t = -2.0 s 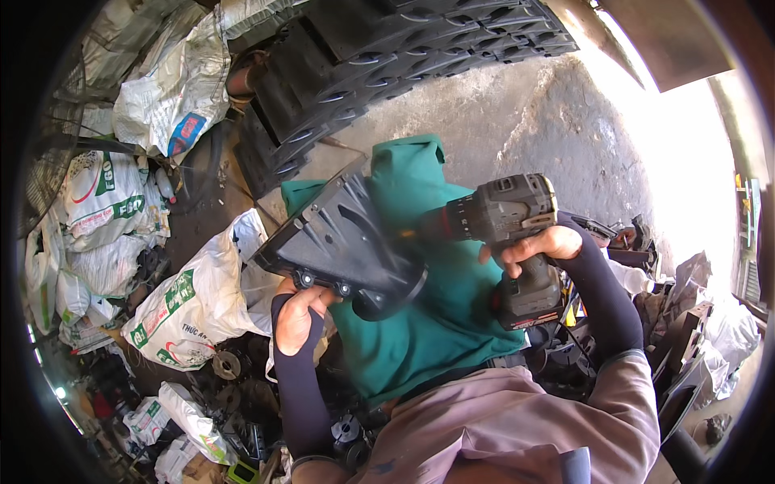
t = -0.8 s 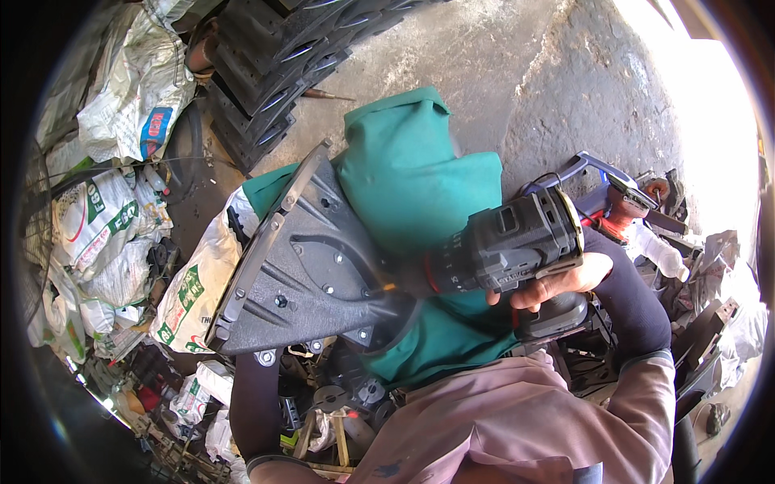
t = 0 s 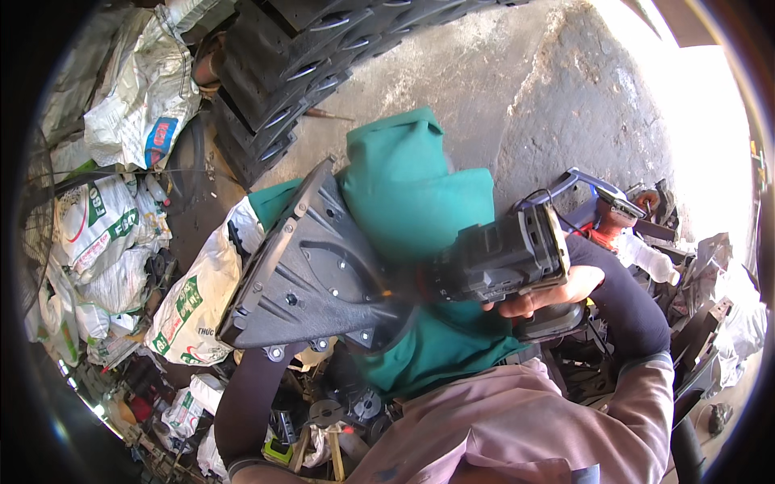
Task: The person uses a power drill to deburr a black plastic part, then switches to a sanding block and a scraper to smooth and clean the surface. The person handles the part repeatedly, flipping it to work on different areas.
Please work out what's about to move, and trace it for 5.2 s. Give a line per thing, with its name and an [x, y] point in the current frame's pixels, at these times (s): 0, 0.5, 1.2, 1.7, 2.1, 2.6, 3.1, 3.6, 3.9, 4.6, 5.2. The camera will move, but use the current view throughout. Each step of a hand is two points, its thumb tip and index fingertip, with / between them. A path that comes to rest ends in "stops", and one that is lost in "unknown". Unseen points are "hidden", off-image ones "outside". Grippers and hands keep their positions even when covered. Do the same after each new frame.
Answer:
cordless power drill: [503, 260] [507, 262] [517, 252] [520, 256] [515, 257] [515, 262] [513, 268] [524, 259] [539, 247] [473, 266] [498, 249]
black plastic flanged housing: [315, 272] [323, 268] [337, 258] [339, 257] [336, 255] [329, 265] [321, 268] [341, 244] [341, 243] [304, 276] [317, 271]
left hand: [309, 291]/[317, 285] [333, 285]/[343, 279] [351, 292]/[360, 287] [352, 289]/[361, 285] [346, 294]/[353, 286] [292, 330]/[278, 275] [283, 329]/[277, 270] [304, 309]/[300, 283] [297, 307]/[295, 286] [287, 325]/[300, 298] [306, 313]/[298, 278]
right hand: [507, 313]/[480, 283] [509, 312]/[487, 287] [517, 293]/[501, 289] [514, 298]/[498, 275] [513, 303]/[490, 276] [509, 310]/[506, 300] [509, 316]/[495, 283] [535, 310]/[516, 286] [533, 296]/[510, 260] [478, 329]/[452, 292] [498, 317]/[468, 283]

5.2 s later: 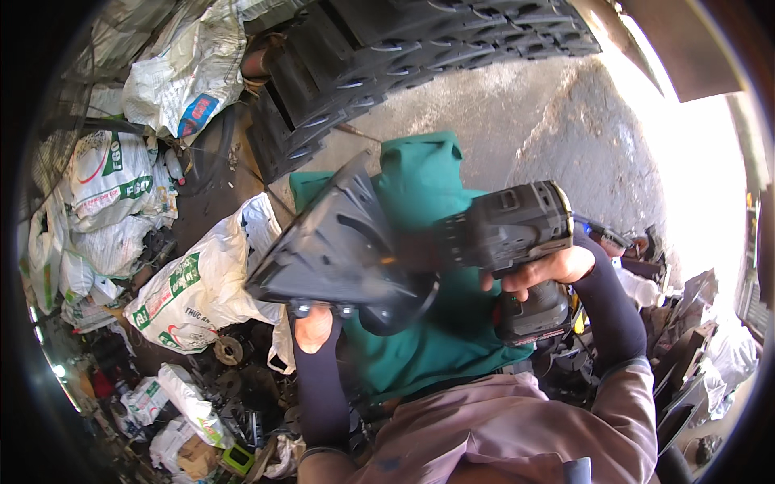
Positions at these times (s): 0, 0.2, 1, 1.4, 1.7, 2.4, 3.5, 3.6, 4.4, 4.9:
cordless power drill: [511, 232] [525, 230] [527, 226] [526, 223] [526, 224] [525, 229] [518, 238] [517, 228] [592, 213] [583, 207]
black plastic flanged housing: [339, 252] [378, 240] [388, 234] [388, 231] [392, 230] [364, 240] [359, 254] [357, 247] [302, 238] [322, 242]
left hand: [321, 287]/[317, 257] [367, 281]/[364, 260] [379, 270]/[384, 234] [374, 268]/[380, 257] [376, 266]/[381, 248] [324, 283]/[366, 255] [317, 274]/[341, 244] [313, 271]/[338, 240] [233, 229]/[263, 207] [327, 297]/[320, 282]
right hand: [510, 289]/[482, 263] [532, 269]/[505, 246] [536, 264]/[505, 235] [534, 260]/[507, 231] [535, 261]/[505, 235] [531, 268]/[512, 250] [524, 278]/[503, 257] [528, 273]/[504, 251] [558, 247]/[552, 198] [568, 246]/[558, 200]

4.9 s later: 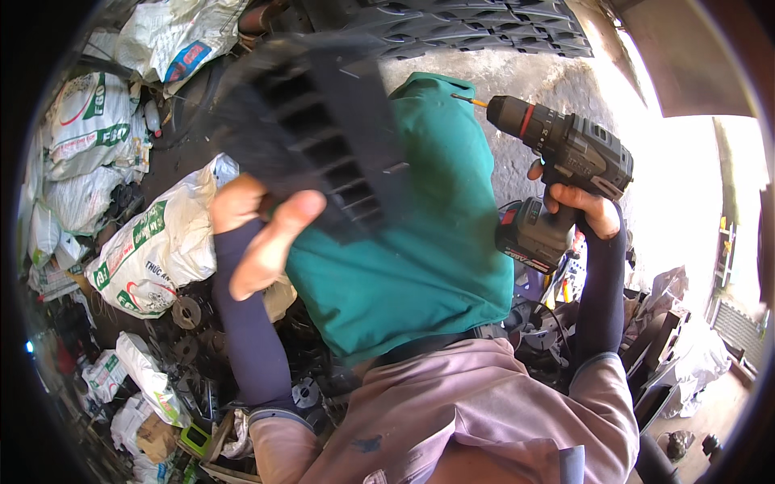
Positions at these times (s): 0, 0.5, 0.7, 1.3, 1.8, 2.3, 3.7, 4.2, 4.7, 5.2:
cordless power drill: [569, 157] [558, 162] [559, 166] [554, 173] [546, 179] [530, 165] stops
black plastic flanged housing: [317, 139] [377, 157] [373, 193] [375, 208] [376, 203] [382, 189] [383, 195] stops
left hand: [314, 198]/[305, 187] [371, 233]/[367, 226] [355, 247]/[354, 235] [403, 254]/[396, 237] [365, 300]/[367, 295] [351, 175]/[348, 176] [356, 185]/[354, 178] [349, 190]/[348, 184] [348, 189]/[349, 179] [350, 189]/[351, 185]
right hand: [555, 190]/[544, 151] [542, 205]/[533, 162] [547, 201]/[536, 160] [544, 207]/[528, 166] [546, 226]/[517, 192] [534, 207]/[505, 175] [526, 199]/[502, 176] [527, 212]/[501, 179] [529, 211]/[503, 169] [526, 212]/[497, 181]

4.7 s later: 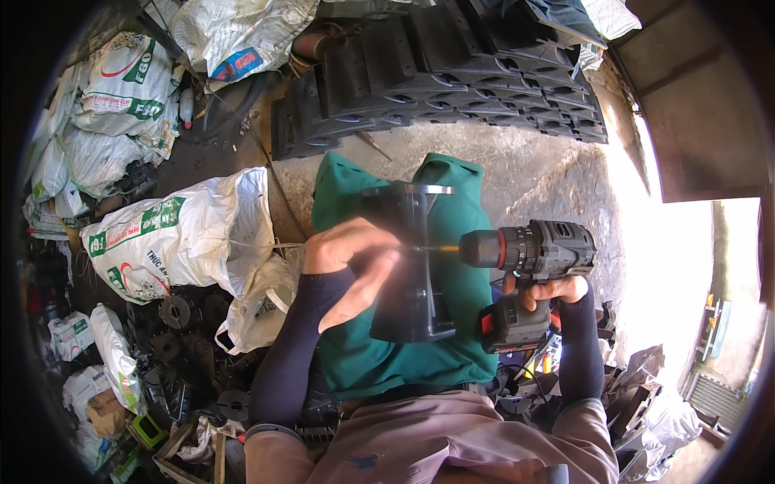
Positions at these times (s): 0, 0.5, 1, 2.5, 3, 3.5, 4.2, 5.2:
cordless power drill: [539, 255] [539, 256] [537, 259] [555, 257] [564, 261] [571, 288] [561, 271] [535, 231]
left hand: [390, 254]/[393, 245] [390, 254]/[392, 250] [388, 257]/[390, 254] [412, 220]/[412, 201] [342, 279]/[339, 280] [327, 274]/[324, 275] [311, 277]/[307, 274] [377, 215]/[379, 212]
right hand: [530, 294]/[515, 256] [528, 296]/[508, 265] [521, 289]/[508, 270] [540, 303]/[535, 256] [565, 289]/[549, 248] [581, 294]/[574, 264] [548, 305]/[539, 280] [532, 263]/[510, 231]

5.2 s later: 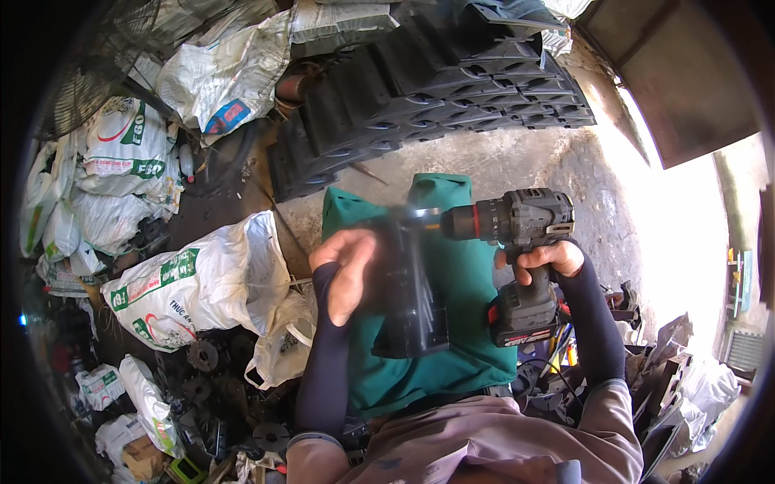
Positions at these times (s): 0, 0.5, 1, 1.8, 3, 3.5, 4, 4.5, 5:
cordless power drill: [523, 230] [521, 227] [522, 226] [520, 224] [518, 230] [511, 205] [524, 212] [551, 281] [539, 290]
black plastic flanged housing: [409, 284] [410, 284] [409, 285] [408, 284] [397, 285] [400, 259] [397, 277] stops
left hand: [371, 242]/[372, 239] [385, 239]/[383, 237] [386, 240]/[384, 235] [385, 239]/[389, 234] [348, 165]/[373, 185] [367, 138]/[382, 167] [313, 286]/[317, 278] [320, 300]/[328, 294] [359, 305]/[361, 297]
right hand: [524, 262]/[500, 234] [524, 258]/[500, 234] [524, 257]/[500, 232] [526, 253]/[501, 239] [515, 267]/[499, 238] [513, 232]/[489, 208] [523, 244]/[499, 217] [561, 280]/[528, 286] [529, 330]/[520, 314]

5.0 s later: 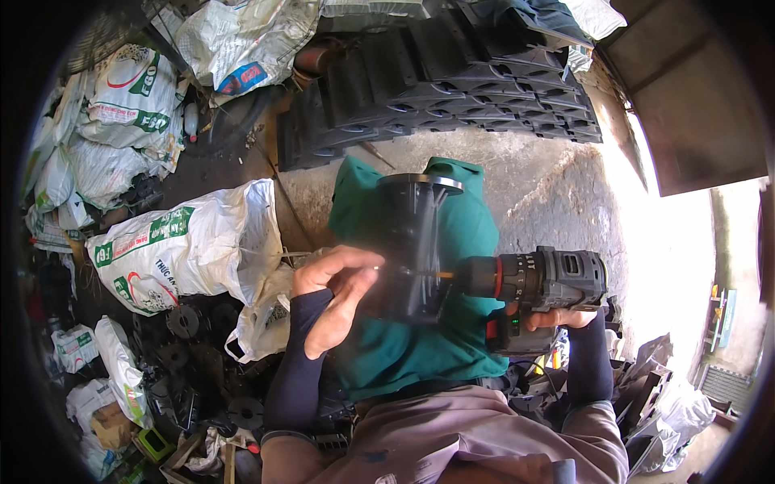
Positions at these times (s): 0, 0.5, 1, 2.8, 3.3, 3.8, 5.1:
cordless power drill: [545, 282] [543, 282] [544, 289] [541, 304] [579, 252] [539, 254] [465, 323]
black plastic flanged housing: [409, 248] [408, 248] [412, 249] [419, 221] [428, 215] [232, 266] [165, 385]
left hand: [375, 273]/[378, 264] [382, 281]/[379, 275] [385, 279]/[381, 272] [399, 242]/[445, 251] [427, 298]/[393, 248] [198, 334]/[205, 309] [158, 407]/[155, 392]
right hand: [532, 320]/[524, 303] [529, 323]/[519, 288] [533, 327]/[526, 316] [556, 324]/[551, 287] [566, 270]/[566, 236] [534, 290]/[533, 249] [479, 349]/[474, 312]

